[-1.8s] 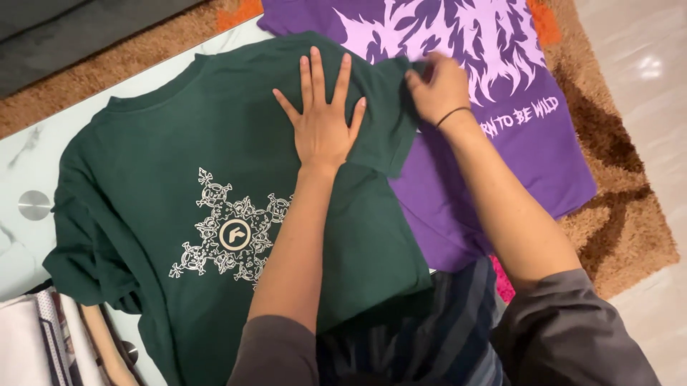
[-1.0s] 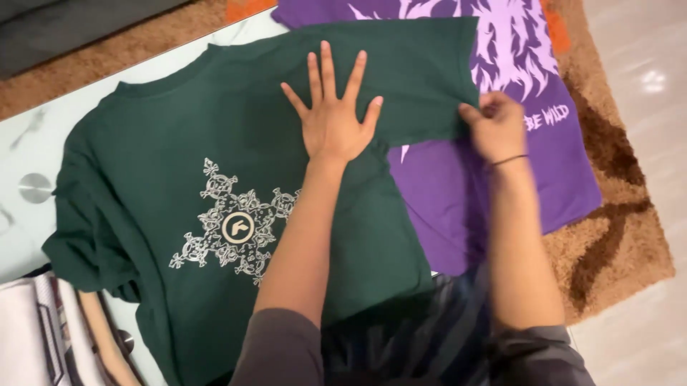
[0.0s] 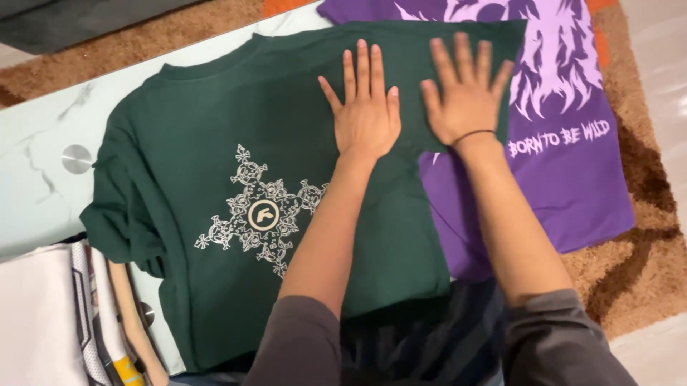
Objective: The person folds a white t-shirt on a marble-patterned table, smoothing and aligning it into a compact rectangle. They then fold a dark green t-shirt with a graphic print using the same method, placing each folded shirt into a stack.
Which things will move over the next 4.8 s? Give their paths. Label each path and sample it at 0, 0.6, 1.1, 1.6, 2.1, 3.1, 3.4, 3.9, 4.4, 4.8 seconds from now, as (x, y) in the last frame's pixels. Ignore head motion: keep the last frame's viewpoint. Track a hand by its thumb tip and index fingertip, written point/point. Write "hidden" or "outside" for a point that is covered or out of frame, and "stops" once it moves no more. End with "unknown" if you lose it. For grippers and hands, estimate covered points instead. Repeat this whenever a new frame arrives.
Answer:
dark green printed t-shirt: (262, 188) (272, 182) (258, 189) (275, 181) (241, 190) (255, 186) (259, 190) (265, 190) (253, 194) (259, 199)
left hand: (394, 89)/(375, 48) (319, 92)/(323, 68) (85, 213)/(82, 198) outside (88, 199)/(50, 182) (27, 230)/outside (148, 163)/(134, 130) (218, 138)/(206, 104) (242, 219)/(226, 185) (263, 285)/(234, 256)
right hand: (423, 83)/(436, 40) (382, 95)/(392, 56) (162, 172)/(140, 140) (163, 173)/(137, 139) (117, 193)/(82, 163) (98, 197)/(69, 156) (196, 134)/(191, 94) (267, 110)/(271, 61) (288, 206)/(283, 160) (345, 264)/(341, 225)

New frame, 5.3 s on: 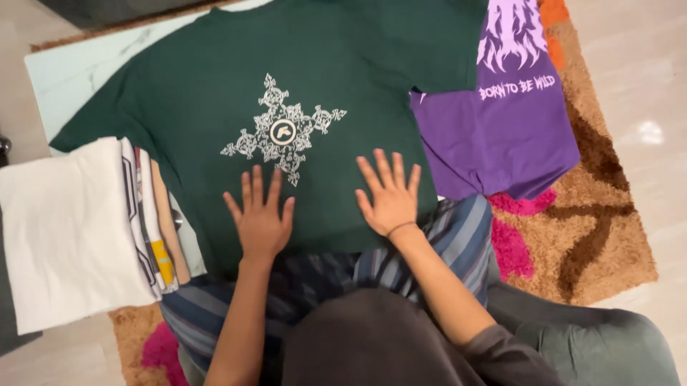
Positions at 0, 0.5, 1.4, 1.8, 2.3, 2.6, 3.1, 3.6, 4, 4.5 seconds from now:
dark green printed t-shirt: (281, 118) (283, 119) (276, 101) (272, 117) (271, 121) (273, 123) (271, 117) (266, 121) (269, 123) (269, 127)
left hand: (292, 200)/(278, 171) (333, 66)/(330, 33) (254, 44)/(242, 18) (254, 61)/(252, 53) (246, 41)/(257, 56) (260, 52)/(261, 69) (221, 46)/(213, 29) (180, 54)/(172, 37) (174, 72)/(165, 57) (175, 77)/(167, 68)
right hand: (358, 192)/(360, 158) (464, 67)/(495, 58) (386, 7)/outside (277, 53)/(273, 19) (299, 86)/(305, 42) (365, 50)/(358, 31) (353, 65)/(344, 42) (318, 28)/outside stops

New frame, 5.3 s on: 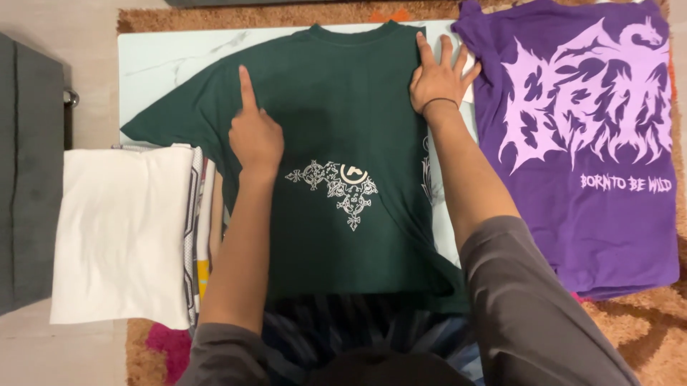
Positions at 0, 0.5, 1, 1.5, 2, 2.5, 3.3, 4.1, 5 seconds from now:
left hand: (260, 115)/(239, 68) (278, 109)/(267, 82) (294, 117)/(284, 85) (301, 123)/(295, 100) (326, 140)/(325, 162) (311, 150)/(304, 139) (284, 105)/(268, 74) (283, 106)/(268, 75) (281, 102)/(260, 99)
right hand: (420, 70)/(421, 33) (424, 70)/(422, 35) (326, 109)/(324, 73) (374, 75)/(391, 36) (378, 74)/(391, 37) (381, 76)/(391, 39) (381, 78)/(393, 39) (384, 98)/(381, 65) (393, 99)/(396, 64)

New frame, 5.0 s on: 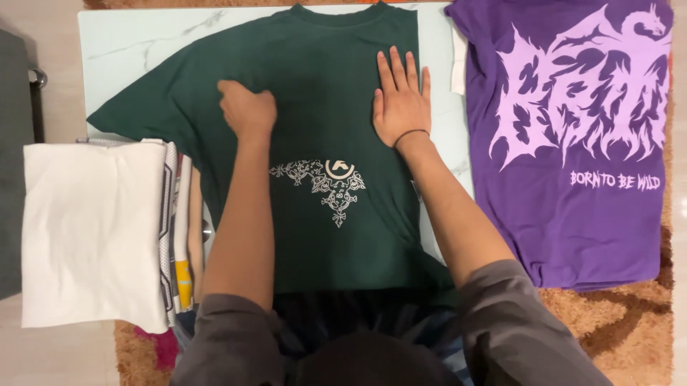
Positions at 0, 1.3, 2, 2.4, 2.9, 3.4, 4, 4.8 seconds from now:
left hand: (260, 93)/(238, 90) (344, 124)/(342, 118) (346, 152)/(357, 148) (352, 154)/(361, 147) (353, 153)/(354, 158) (356, 51)/(351, 21) (354, 78)/(361, 50) (357, 148)/(353, 113)
right hand: (378, 91)/(381, 53) (375, 71)/(396, 90) (406, 59)/(397, 59) (405, 48)/(396, 48) (398, 108)/(431, 45) (421, 67)/(427, 69) (376, 108)/(382, 74) (397, 213)/(416, 183)

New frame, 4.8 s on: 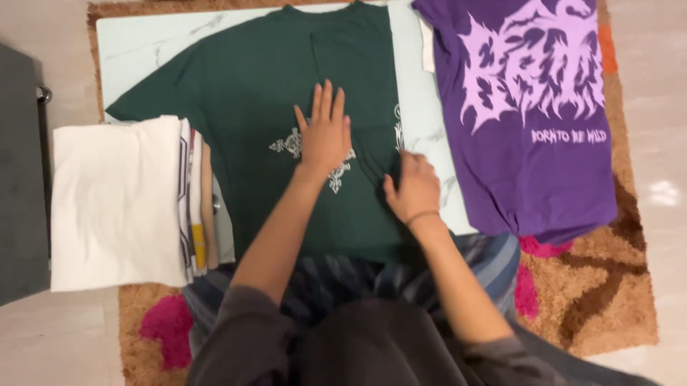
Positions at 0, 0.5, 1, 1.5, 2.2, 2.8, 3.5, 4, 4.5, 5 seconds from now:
dark green printed t-shirt: (306, 131) (305, 142) (307, 165) (309, 173) (310, 178) (313, 198) (314, 194) (312, 182) (313, 160) (309, 154)
left hand: (347, 120)/(341, 90) (367, 160)/(363, 160) (363, 179)/(345, 159) (380, 243)/(386, 222) (367, 267)/(360, 227) (360, 259)/(355, 225) (362, 266)/(349, 232) (366, 253)/(346, 248) (338, 176)/(336, 187) (356, 154)/(341, 139)
right hand: (386, 178)/(401, 150) (403, 256)/(417, 226) (359, 283)/(360, 250) (380, 262)/(381, 232) (377, 296)/(384, 244) (372, 280)/(416, 243) (408, 296)/(410, 285) (399, 241)/(413, 233) (401, 248)/(420, 263) (395, 259)/(394, 258)

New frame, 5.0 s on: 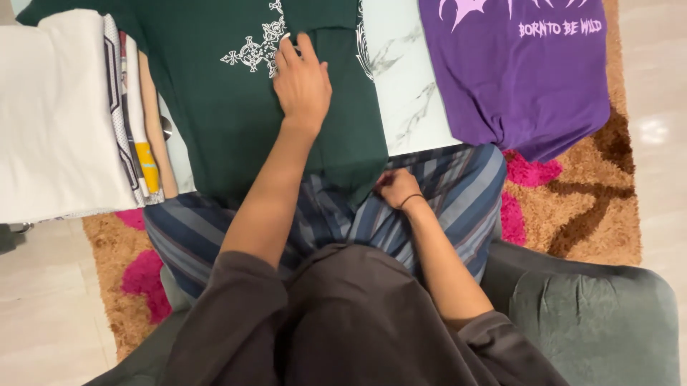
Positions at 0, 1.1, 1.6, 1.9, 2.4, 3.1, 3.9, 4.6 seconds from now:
dark green printed t-shirt: (270, 70) (262, 34) (262, 34) (263, 38) (259, 38) (261, 52) (236, 29) (270, 46)
left hand: (322, 63)/(303, 41) (337, 75)/(325, 38) (336, 75)/(326, 39) (334, 76)/(327, 41) (333, 74)/(324, 40) (69, 1)/(22, 3) outside outside
right hand: (377, 190)/(376, 188) (361, 68)/(370, 32) (350, 45)/(367, 6) (338, 35)/outside outside outside outside outside

